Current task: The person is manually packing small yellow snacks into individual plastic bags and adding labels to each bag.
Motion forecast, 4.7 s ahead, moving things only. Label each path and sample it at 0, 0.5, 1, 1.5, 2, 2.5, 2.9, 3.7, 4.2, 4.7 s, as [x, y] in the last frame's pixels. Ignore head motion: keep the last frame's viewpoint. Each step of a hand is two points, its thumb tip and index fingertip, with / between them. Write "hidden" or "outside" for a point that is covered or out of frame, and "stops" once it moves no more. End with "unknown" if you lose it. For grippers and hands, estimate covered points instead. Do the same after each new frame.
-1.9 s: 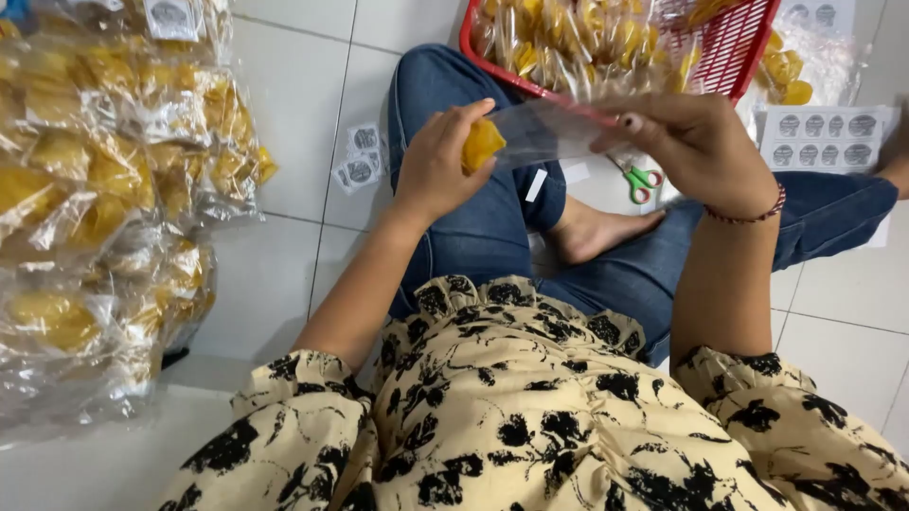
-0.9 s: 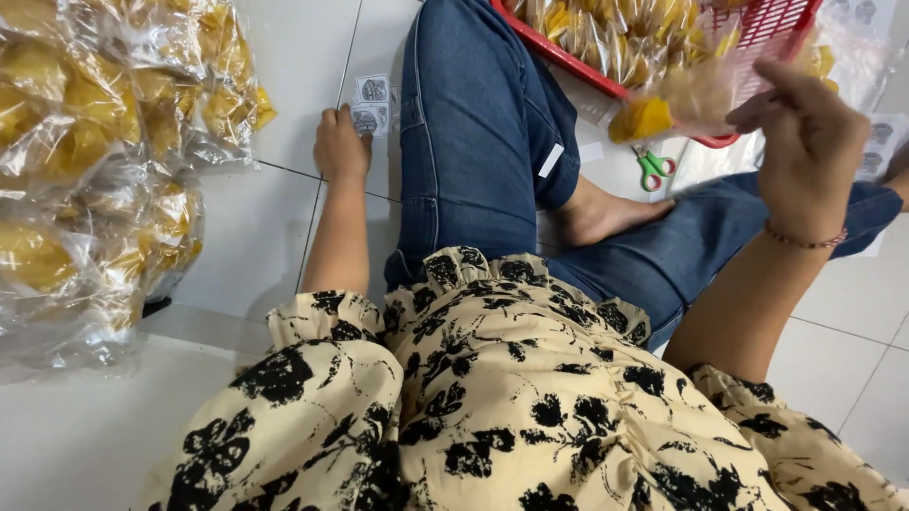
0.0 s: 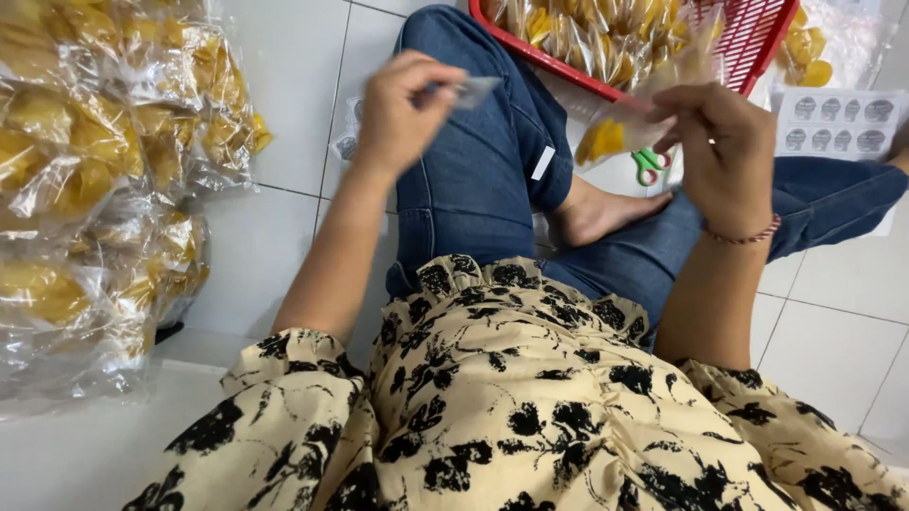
clear plastic bag of yellow snacks: [639, 121] [558, 124] [525, 132] [550, 140] [549, 136] [552, 142] [545, 138] [571, 111] [568, 106] [567, 113]
white label with round black logo: [473, 91] [583, 163] [733, 92] [591, 133] [574, 137] [572, 139] [547, 151] [610, 110] [597, 110] [593, 114]
left hand: [452, 92]/[459, 79] [564, 215]/[539, 54] [507, 150]/[510, 93] [509, 155]/[519, 99] [493, 149]/[516, 93] [497, 148]/[512, 93] [499, 144]/[512, 90] [484, 119]/[484, 90] [489, 110]/[468, 57] [511, 139]/[486, 63]
right hand: [685, 114]/[664, 103] [596, 157]/[600, 149] [759, 91]/[760, 80] [596, 139]/[616, 122] [594, 127]/[577, 198] [581, 138]/[598, 127] [550, 184]/[545, 167] [666, 126]/[651, 106] [633, 128]/[627, 105] [601, 131]/[621, 115]

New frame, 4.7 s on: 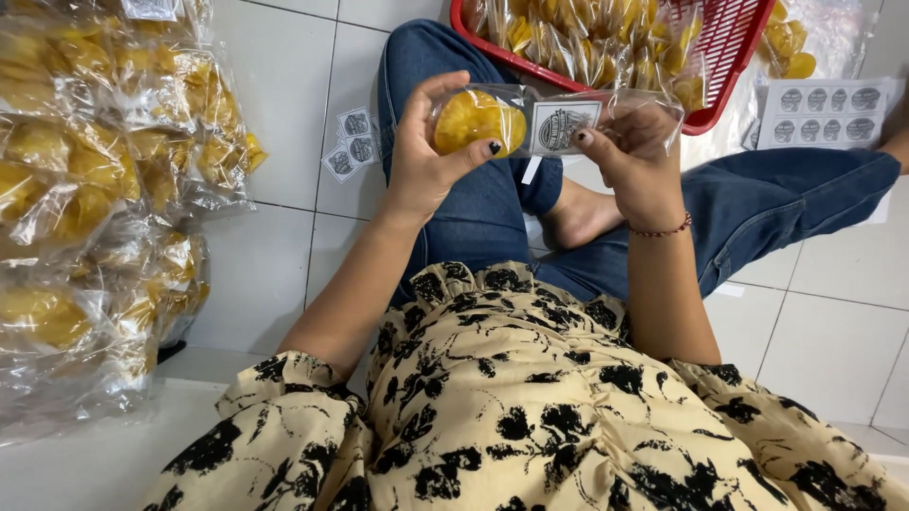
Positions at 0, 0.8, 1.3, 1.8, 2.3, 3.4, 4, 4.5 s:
white label with round black logo: [565, 126] [556, 132] [553, 139] [549, 126] [547, 133] [545, 139] [553, 141] [561, 141]
left hand: [492, 151]/[464, 79] [481, 133]/[467, 99] [501, 152]/[473, 105] [471, 126]/[456, 96] [500, 149]/[467, 103] [502, 151]/[473, 103] [510, 159]/[489, 107] [505, 166]/[490, 98]
right hand: [583, 139]/[601, 122] [584, 126]/[580, 119] [578, 132]/[589, 129] [583, 120]/[583, 114] [574, 128]/[582, 120] [578, 139]/[567, 129] [585, 161]/[565, 149] [578, 144]/[582, 128]

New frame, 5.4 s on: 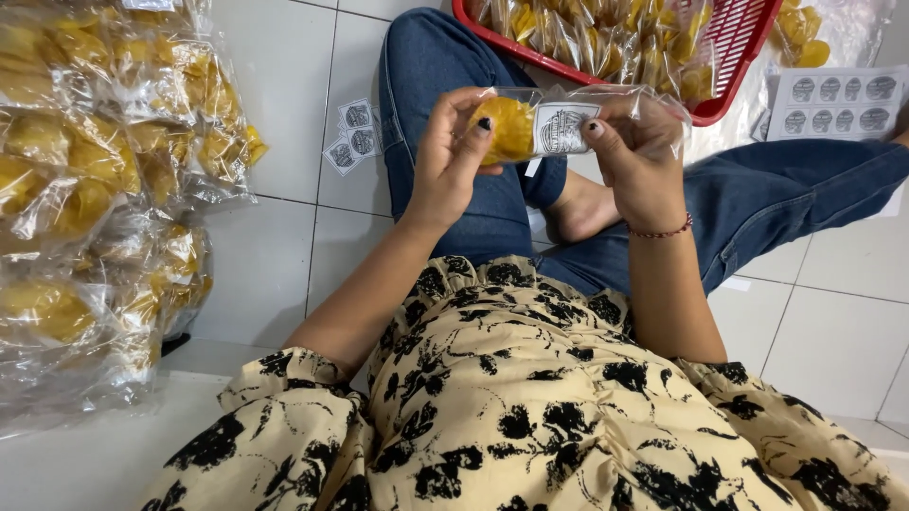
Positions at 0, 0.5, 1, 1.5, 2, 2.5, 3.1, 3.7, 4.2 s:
clear plastic bag of yellow snacks: [568, 125] [570, 123] [574, 132] [567, 135] [573, 133] [582, 129] [586, 128] [583, 131] [535, 104]
white label with round black logo: [565, 128] [577, 126] [572, 140] [566, 140] [570, 137] [571, 134] [566, 127] [544, 137] [480, 108]
left hand: [483, 126]/[487, 92] [518, 148]/[500, 99] [514, 144]/[505, 107] [516, 143]/[507, 110] [511, 165]/[516, 114] [520, 156]/[523, 106] [509, 150]/[521, 93] [499, 129]/[522, 92] [434, 86]/[467, 65]
right hand: [592, 128]/[597, 124] [609, 131]/[609, 117] [590, 139]/[601, 124] [595, 159]/[602, 123] [592, 144]/[596, 124] [605, 134]/[611, 117] [610, 140]/[616, 121] [588, 147]/[606, 112] [907, 128]/[869, 119]

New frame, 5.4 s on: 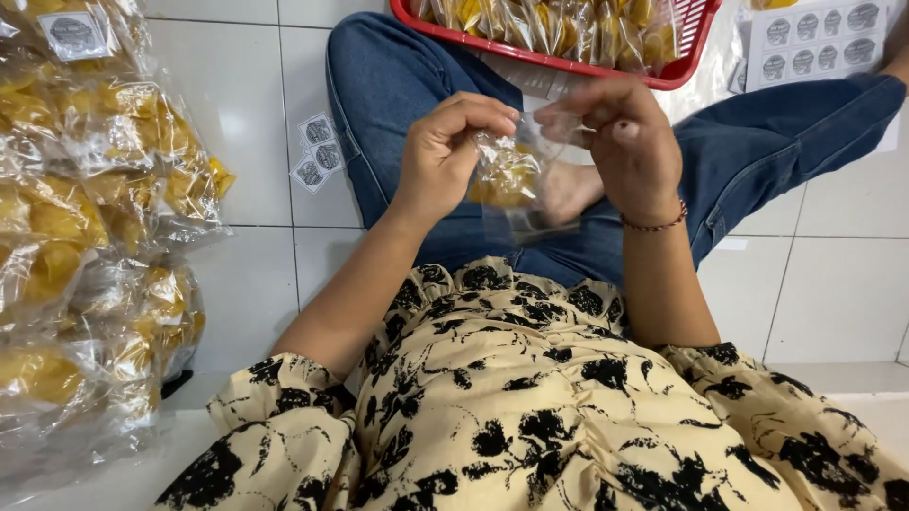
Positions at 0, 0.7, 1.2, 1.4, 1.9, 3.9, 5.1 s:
clear plastic bag of yellow snacks: [514, 170] [554, 136] [614, 82] outside outside hidden hidden
left hand: [484, 139]/[509, 130] [513, 175]/[531, 111] [553, 126]/[588, 45] [501, 43]/outside [431, 5]/outside [423, 13]/outside [455, 148]/[423, 88]
right hand: [613, 130]/[582, 101] [582, 188]/[564, 113] [621, 109]/[617, 51] outside outside outside [594, 101]/[611, 104]

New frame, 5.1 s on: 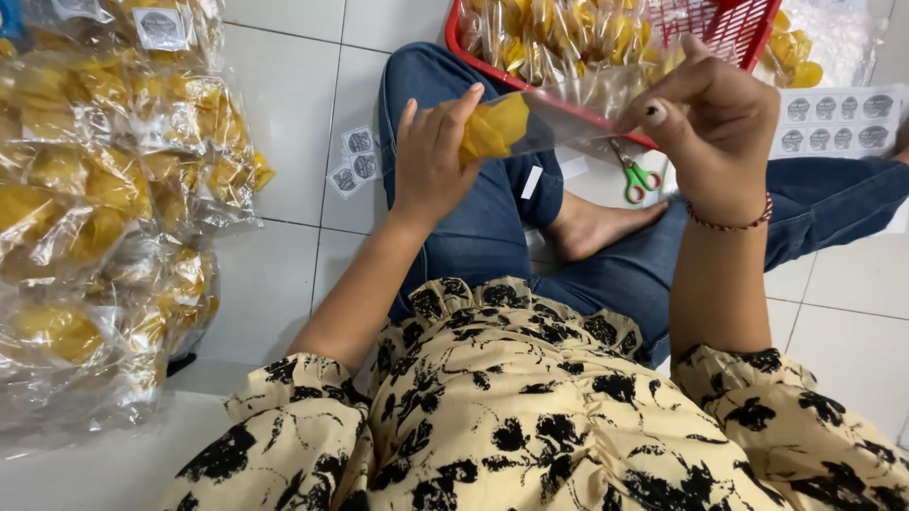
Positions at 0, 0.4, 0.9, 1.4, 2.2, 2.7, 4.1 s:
clear plastic bag of yellow snacks: [554, 121] [549, 132] [590, 112] [600, 124] [565, 123] [533, 160] [548, 167]
white label with round black logo: [365, 166] [365, 166] [364, 166] [362, 165] [496, 159] [562, 166] [532, 188]
left hand: [494, 151]/[476, 90] [484, 174]/[477, 115] [388, 158]/[383, 131] [368, 180]/[352, 154] [490, 177]/[469, 127] [548, 223]/[486, 123] [481, 181]/[481, 106]
right hand: [636, 109]/[650, 115] [625, 128]/[607, 110] [659, 107]/[645, 89] [660, 125]/[644, 105] [581, 162]/[565, 140] [572, 173]/[574, 167] [596, 255]/[556, 194]

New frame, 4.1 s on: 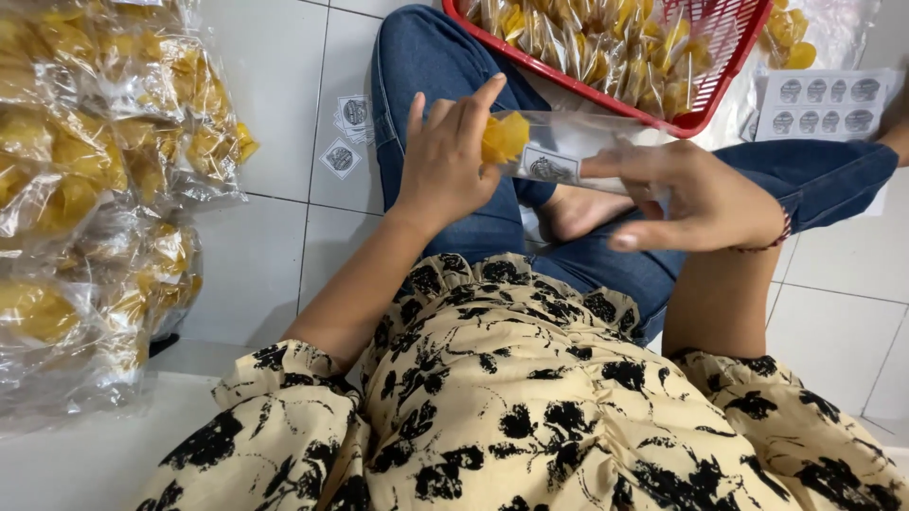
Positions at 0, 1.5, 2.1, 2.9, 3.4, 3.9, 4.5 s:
clear plastic bag of yellow snacks: [568, 146] [576, 128] [565, 136] [558, 145] stops
white label with round black logo: [551, 168] [588, 128] [578, 140] [570, 149] [572, 143] [571, 152] [568, 150]
left hand: [491, 160]/[497, 79] [528, 159]/[504, 95] [521, 149]/[497, 94] [527, 155]/[510, 101] [536, 180]/[480, 80] [504, 175]/[517, 106] [506, 164]/[523, 119]
right hand: [619, 240]/[579, 174] [614, 157]/[609, 117] [601, 154]/[595, 129] [593, 173]/[583, 129] [593, 166]/[580, 118] [588, 161]/[567, 135] [581, 157]/[571, 130]

